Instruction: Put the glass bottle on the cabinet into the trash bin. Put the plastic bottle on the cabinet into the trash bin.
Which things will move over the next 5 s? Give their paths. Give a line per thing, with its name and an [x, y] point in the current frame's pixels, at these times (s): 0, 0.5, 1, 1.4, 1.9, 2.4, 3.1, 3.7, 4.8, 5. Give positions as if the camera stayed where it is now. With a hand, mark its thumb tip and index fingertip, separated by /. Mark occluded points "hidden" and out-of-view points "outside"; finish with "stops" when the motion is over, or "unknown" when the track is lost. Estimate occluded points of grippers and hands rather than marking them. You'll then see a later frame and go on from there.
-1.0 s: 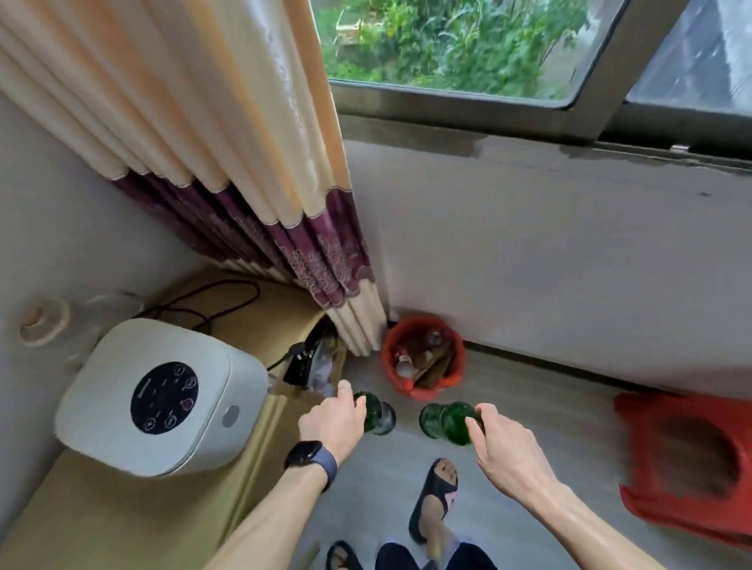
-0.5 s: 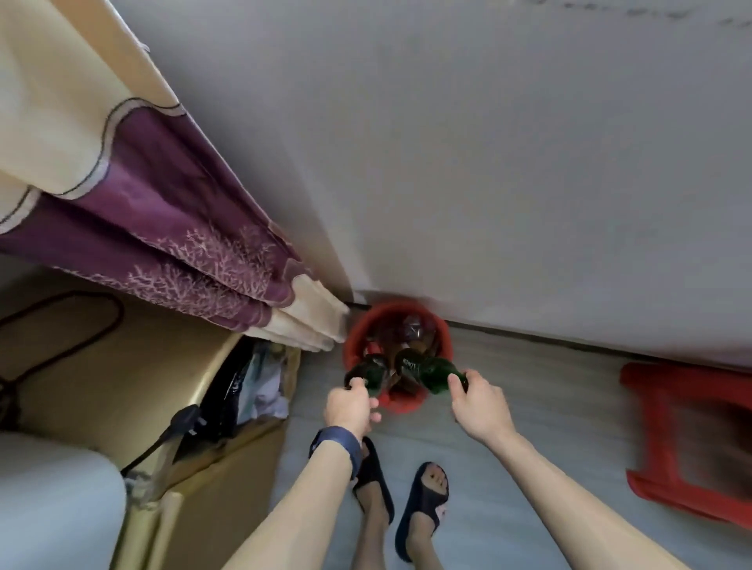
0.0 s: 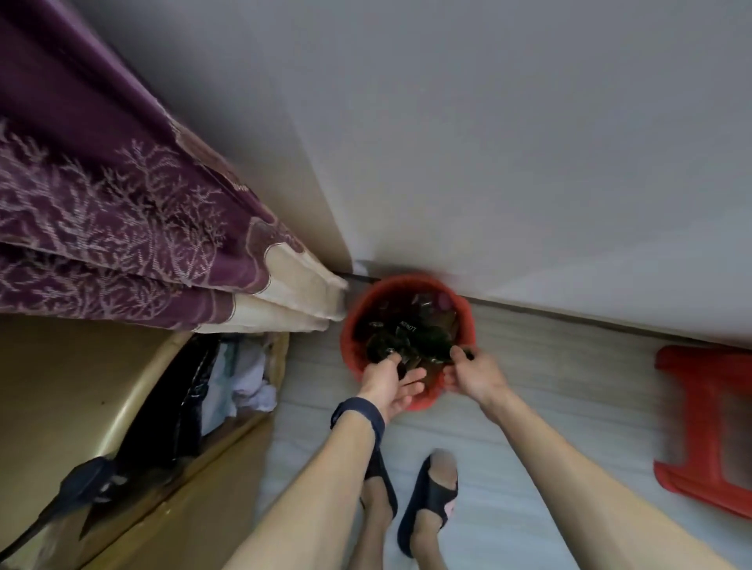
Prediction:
dark green glass bottle: [382, 344] [384, 322] [416, 287] [416, 296] [411, 322] stops
green glass bottle: [430, 343] [446, 321] [437, 319] [445, 329] stops
clear plastic bottle with blue cap and label: hidden hidden hidden hidden hidden outside outside outside [486, 486] [469, 392]
left hand: [393, 358]/[399, 361] [434, 299]/[395, 295] [416, 299]/[410, 277] [402, 314]/[400, 289] [379, 407]/[369, 363] unknown
right hand: [455, 350]/[449, 352] [462, 298]/[464, 311] [453, 287]/[462, 298] [461, 326]/[481, 318] [447, 400]/[426, 390] unknown

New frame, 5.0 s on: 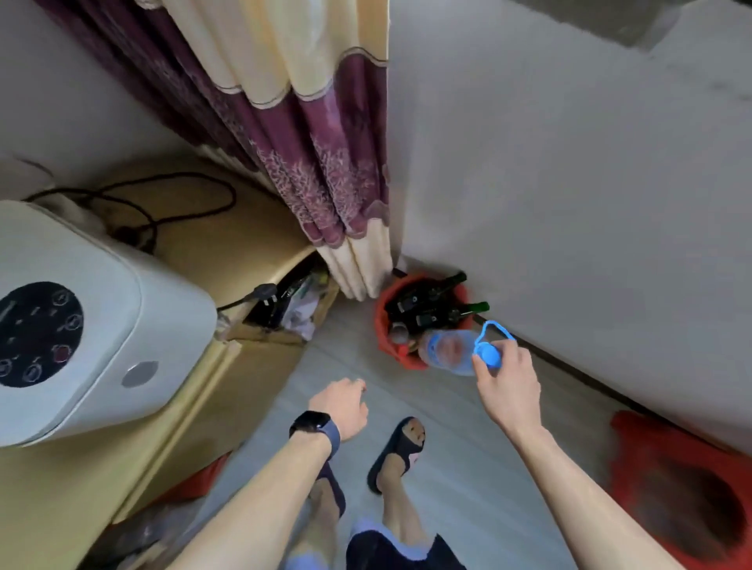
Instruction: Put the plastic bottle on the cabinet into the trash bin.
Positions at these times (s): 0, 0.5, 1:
clear plastic bottle with blue cap and label: [452, 350] [434, 331] [429, 340]
left hand: [365, 397]/[363, 384] [378, 354]/[376, 335] [395, 346]/[406, 313]
right hand: [478, 360]/[492, 353] [480, 330]/[486, 336] [473, 339]/[487, 345]

